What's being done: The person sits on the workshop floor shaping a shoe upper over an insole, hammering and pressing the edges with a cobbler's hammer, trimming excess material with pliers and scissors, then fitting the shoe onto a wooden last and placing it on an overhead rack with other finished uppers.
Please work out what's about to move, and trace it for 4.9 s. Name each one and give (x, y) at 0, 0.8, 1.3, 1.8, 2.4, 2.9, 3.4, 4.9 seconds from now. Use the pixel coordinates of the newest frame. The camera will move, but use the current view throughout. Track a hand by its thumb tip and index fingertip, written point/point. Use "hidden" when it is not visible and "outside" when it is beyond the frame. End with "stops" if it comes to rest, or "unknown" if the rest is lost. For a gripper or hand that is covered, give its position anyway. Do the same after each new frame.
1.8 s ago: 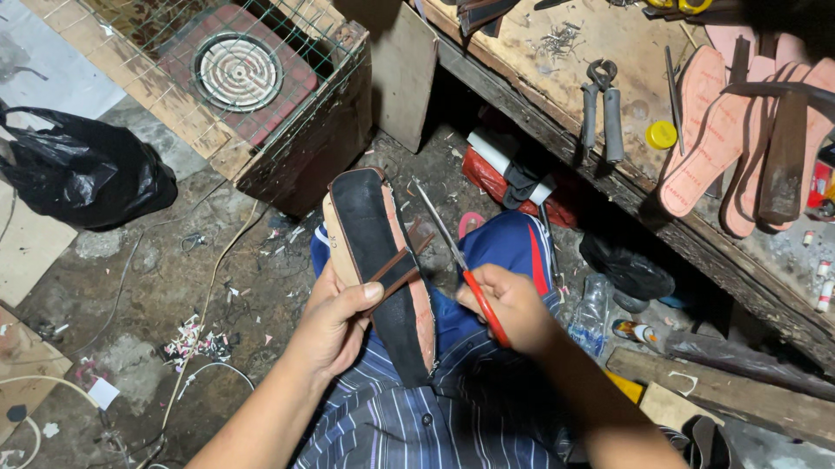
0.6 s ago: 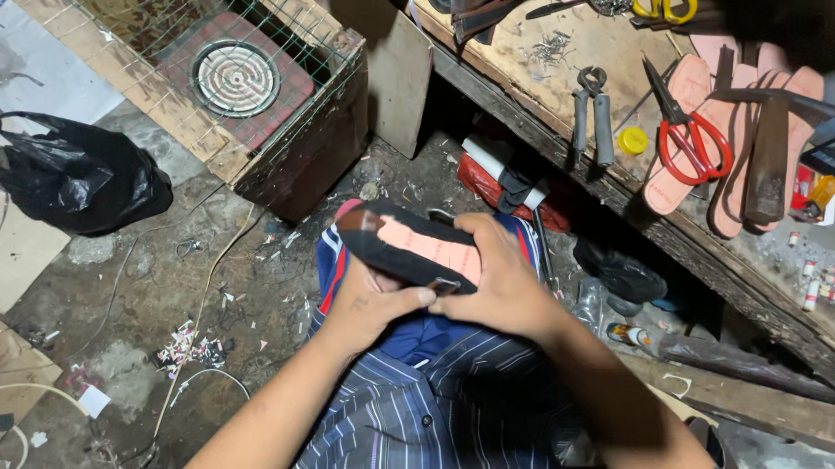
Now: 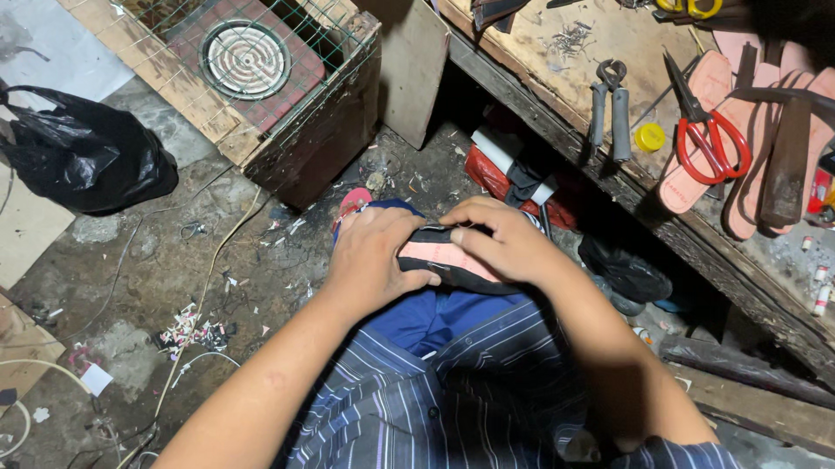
cobbler's hammer with wooden handle: (788, 150) (788, 150) (788, 150) (788, 150) (788, 150) (788, 150) (791, 135) (468, 264)
left hand: (432, 285)/(422, 225) (435, 276)/(432, 218) (436, 277)/(433, 230) (436, 270)/(431, 258) (434, 266)/(432, 247) (427, 260)/(426, 244) (426, 252)/(420, 244) (443, 268)/(421, 215)
right hand: (455, 237)/(444, 223) (462, 226)/(453, 220) (467, 241)/(451, 234) (461, 256)/(445, 242) (460, 267)/(444, 246) (440, 269)/(444, 258) (752, 176)/(789, 157) (496, 307)/(497, 285)

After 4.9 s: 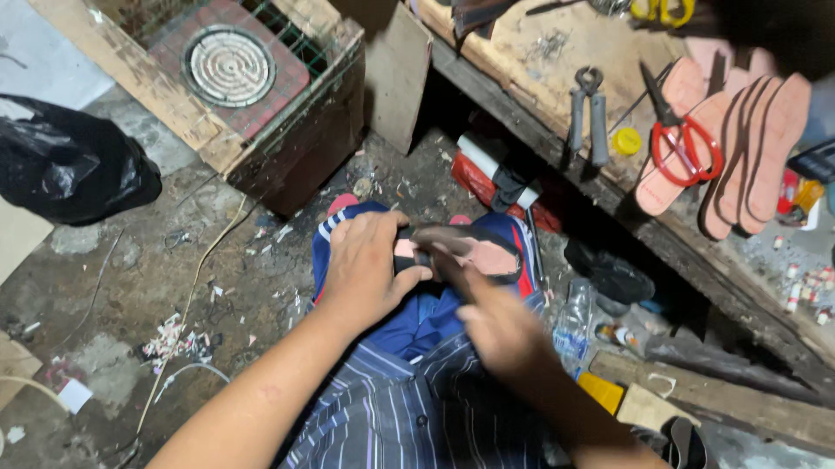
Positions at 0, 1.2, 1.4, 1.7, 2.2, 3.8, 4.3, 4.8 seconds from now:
black shoe with brown strap on a last: (437, 254) (464, 235) (430, 250) (461, 244) (499, 261) (353, 201) (354, 193) (368, 220)
cobbler's hammer with wooden handle: (450, 267) (720, 150) (726, 159) stops
left hand: (428, 272)/(406, 220) (454, 287)/(453, 215) (404, 260)/(458, 244) (432, 261)/(457, 225) (481, 235)/(500, 200) (332, 208)/(390, 187) (339, 201)/(398, 188) (337, 208)/(400, 208)
right hand: (481, 310)/(482, 288) (698, 189)/(739, 156) (635, 208)/(654, 196) (480, 327)/(492, 258) (578, 316)/(510, 306) unknown

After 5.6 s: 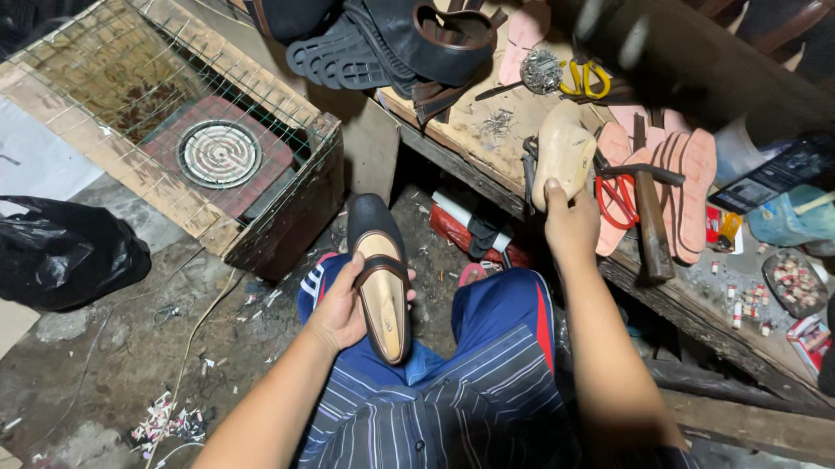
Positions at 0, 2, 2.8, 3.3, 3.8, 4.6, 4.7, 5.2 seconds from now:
bare wooden shoe last: (564, 154) (568, 159) (565, 157) (441, 247) (432, 307) (420, 306) (412, 303) (422, 304)
pink insole: (695, 190) (695, 190) (695, 190) (695, 190) (699, 175) (511, 297) (541, 252) (701, 176)
left hand: (355, 253)/(401, 262) (377, 281)/(363, 262) (396, 278)/(384, 256) (410, 307)/(408, 258) (378, 335)/(396, 287) (390, 334)/(382, 287) stops

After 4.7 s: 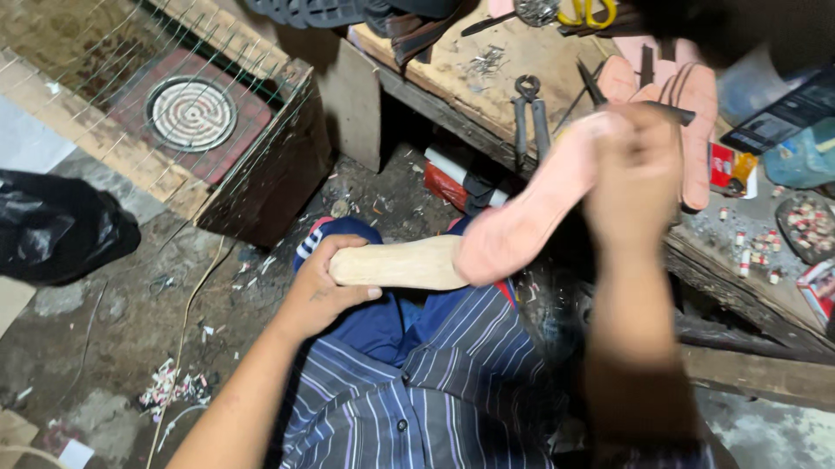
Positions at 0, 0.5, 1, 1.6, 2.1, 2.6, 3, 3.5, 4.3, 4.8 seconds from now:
red-handled scissors: (594, 89) (594, 89) (594, 89) (613, 114) (682, 154) (722, 225) (707, 215) (706, 227) stops
cobbler's hammer with wooden handle: (672, 117) (672, 117) (659, 134) (558, 126) stops
bare wooden shoe last: (402, 263) (412, 263) (412, 263) (409, 263) (405, 264) (402, 263) (400, 262) (407, 263) (429, 271) (364, 273)
pink insole: (535, 202) (714, 114) (703, 125) stops
pink insole: (646, 94) (646, 94) (646, 94) (646, 94) (646, 94) (646, 94) (646, 94) (668, 138) (448, 246) (446, 262)
long flat metal file: (647, 66) (647, 66) (647, 66) (647, 66) (647, 66) (647, 66) (647, 66) (643, 125) (631, 116) (631, 116)
left hand: (377, 295)/(365, 247) (375, 293)/(364, 246) (375, 293)/(364, 247) (372, 293)/(361, 247) (367, 293)/(357, 247) (362, 292)/(351, 247) (361, 292)/(349, 247) (369, 293)/(358, 249) (392, 295)/(383, 256) (385, 302)/(384, 243)
right hand: (598, 141)/(607, 124) (728, 159)/(742, 150) (631, 168)/(664, 150) (603, 154)/(628, 139) (669, 195)/(674, 201) (699, 258)/(717, 268) (687, 235)/(706, 231) (646, 193)/(634, 186) (399, 321)/(397, 320) (422, 293)/(424, 243)

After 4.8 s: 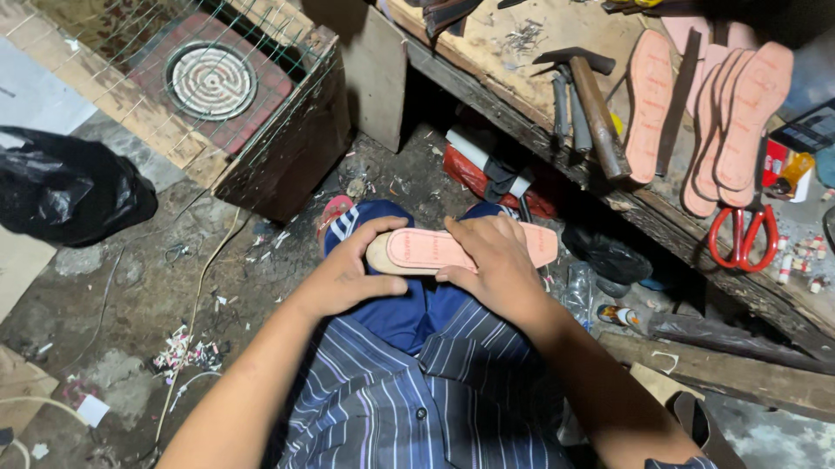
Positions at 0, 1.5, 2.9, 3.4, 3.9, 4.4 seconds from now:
cobbler's hammer with wooden handle: (596, 111) (596, 111) (596, 111) (596, 111) (596, 111) (596, 90)
bare wooden shoe last: (381, 254) (425, 226) (430, 236) (426, 262) (423, 245) (444, 234)
pink insole: (470, 248) (451, 241) (474, 249) (440, 243) (441, 244) (449, 244)
left hand: (400, 285)/(402, 224) (387, 265)/(386, 237) (406, 255)/(407, 238) (397, 281)/(390, 225) (401, 283)/(394, 231) (399, 280)/(395, 232)
right hand: (439, 278)/(444, 226) (480, 254)/(505, 213) (437, 285)/(439, 228) (437, 273)/(428, 231) (436, 278)/(429, 234) (600, 113)/(617, 99)

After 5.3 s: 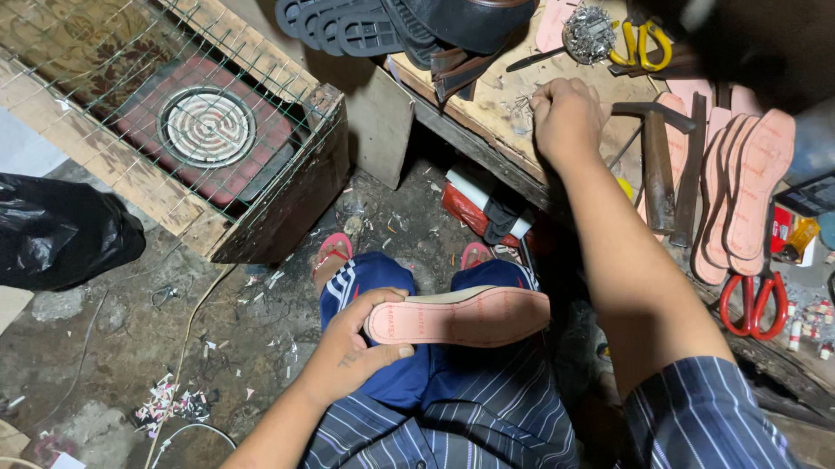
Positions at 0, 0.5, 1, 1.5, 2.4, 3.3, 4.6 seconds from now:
cobbler's hammer with wooden handle: (658, 159) (658, 159) (658, 159) (658, 159) (658, 159) (658, 159) (457, 356)
bare wooden shoe last: (450, 298) (447, 296) (430, 300) (470, 297) (457, 296) (430, 297) (451, 291)
pink insole: (459, 319) (460, 318) (445, 318) (482, 317) (473, 317) (445, 315) (460, 309)
small nail: hidden (545, 88) hidden hidden hidden (379, 314) (373, 308)
right hand: (535, 99)/(540, 98) (559, 83)/(569, 89) (454, 266)/(447, 257) (401, 322)/(396, 313) (371, 349)/(363, 334) (461, 265)/(462, 236) (452, 394)/(450, 352)

